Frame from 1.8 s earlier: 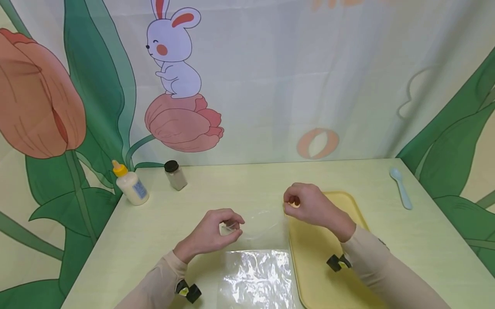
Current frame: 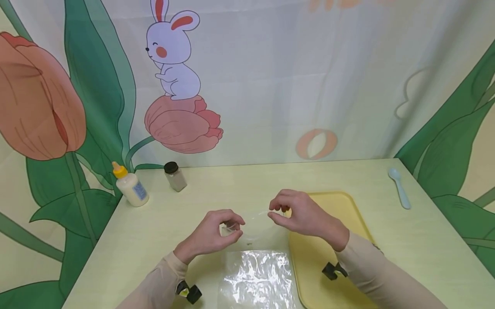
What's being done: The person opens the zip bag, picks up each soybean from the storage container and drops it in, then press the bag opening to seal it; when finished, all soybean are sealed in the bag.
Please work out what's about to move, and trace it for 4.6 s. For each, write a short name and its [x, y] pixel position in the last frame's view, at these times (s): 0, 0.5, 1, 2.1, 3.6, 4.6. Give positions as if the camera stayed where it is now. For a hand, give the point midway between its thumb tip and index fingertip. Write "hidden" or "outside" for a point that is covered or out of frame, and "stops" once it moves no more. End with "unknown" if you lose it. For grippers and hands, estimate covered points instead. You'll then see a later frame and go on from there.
right hand: [269, 210] [276, 201] [279, 198] [287, 198] [287, 203] [289, 203]

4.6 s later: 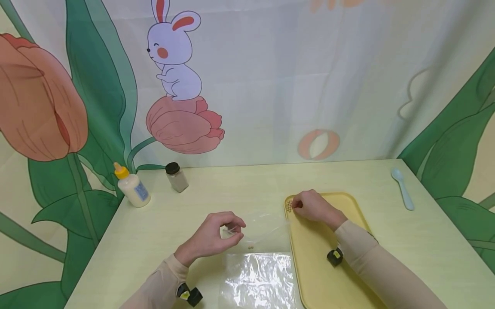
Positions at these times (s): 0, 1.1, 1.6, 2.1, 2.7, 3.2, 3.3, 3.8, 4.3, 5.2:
soybean: [293, 209] [287, 202] [282, 202] [276, 205] [270, 209] [267, 215] [266, 215] [264, 218] hidden hidden
right hand: [290, 204] [285, 199] [280, 200] [275, 203] [270, 207] [267, 213] [266, 213] [265, 216] [263, 220] [272, 208]

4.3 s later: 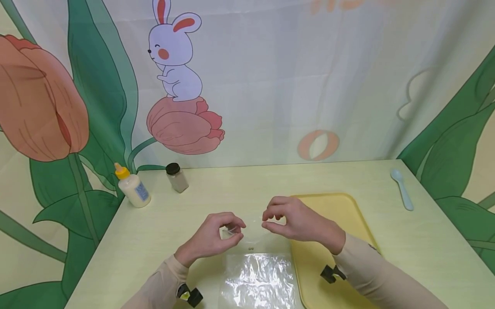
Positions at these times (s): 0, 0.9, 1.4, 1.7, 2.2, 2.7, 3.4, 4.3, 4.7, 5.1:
right hand: [263, 219] [272, 208] [280, 202] [282, 199] [284, 197] [286, 199] [286, 205] stops

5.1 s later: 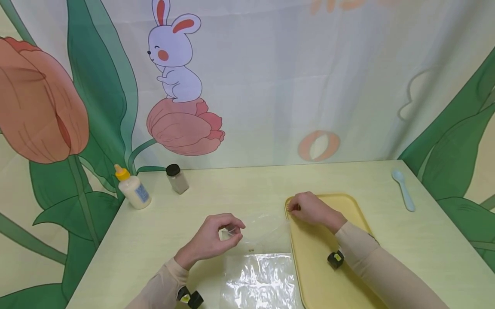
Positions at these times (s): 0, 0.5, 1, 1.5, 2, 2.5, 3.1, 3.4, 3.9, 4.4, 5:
soybean: [289, 210] [288, 208] [286, 206] [283, 205] [278, 206] [271, 212] [267, 217] hidden hidden hidden hidden
right hand: [287, 207] [286, 205] [284, 205] [280, 203] [277, 203] [270, 210] [267, 216] [268, 212] [272, 205] [277, 200] [281, 199]

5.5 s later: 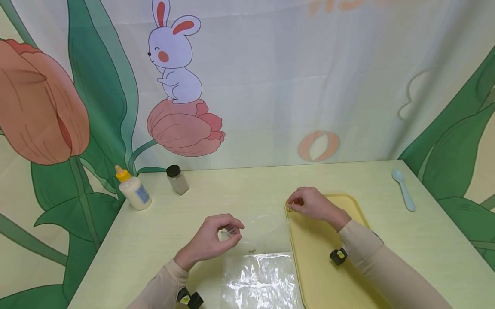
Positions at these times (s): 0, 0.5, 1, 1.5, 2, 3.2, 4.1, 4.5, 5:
soybean: hidden hidden hidden hidden hidden [291, 208] [290, 205] [286, 201] [280, 203]

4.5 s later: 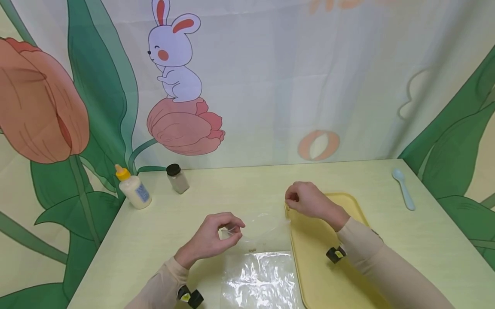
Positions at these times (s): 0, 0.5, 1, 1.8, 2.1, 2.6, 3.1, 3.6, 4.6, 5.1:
soybean: [286, 200] [280, 202] [277, 204] [268, 215] hidden hidden hidden hidden hidden hidden
right hand: [284, 199] [279, 199] [276, 202] [268, 213] [266, 213] [268, 209] [274, 201] [276, 198] [284, 200] [285, 202]

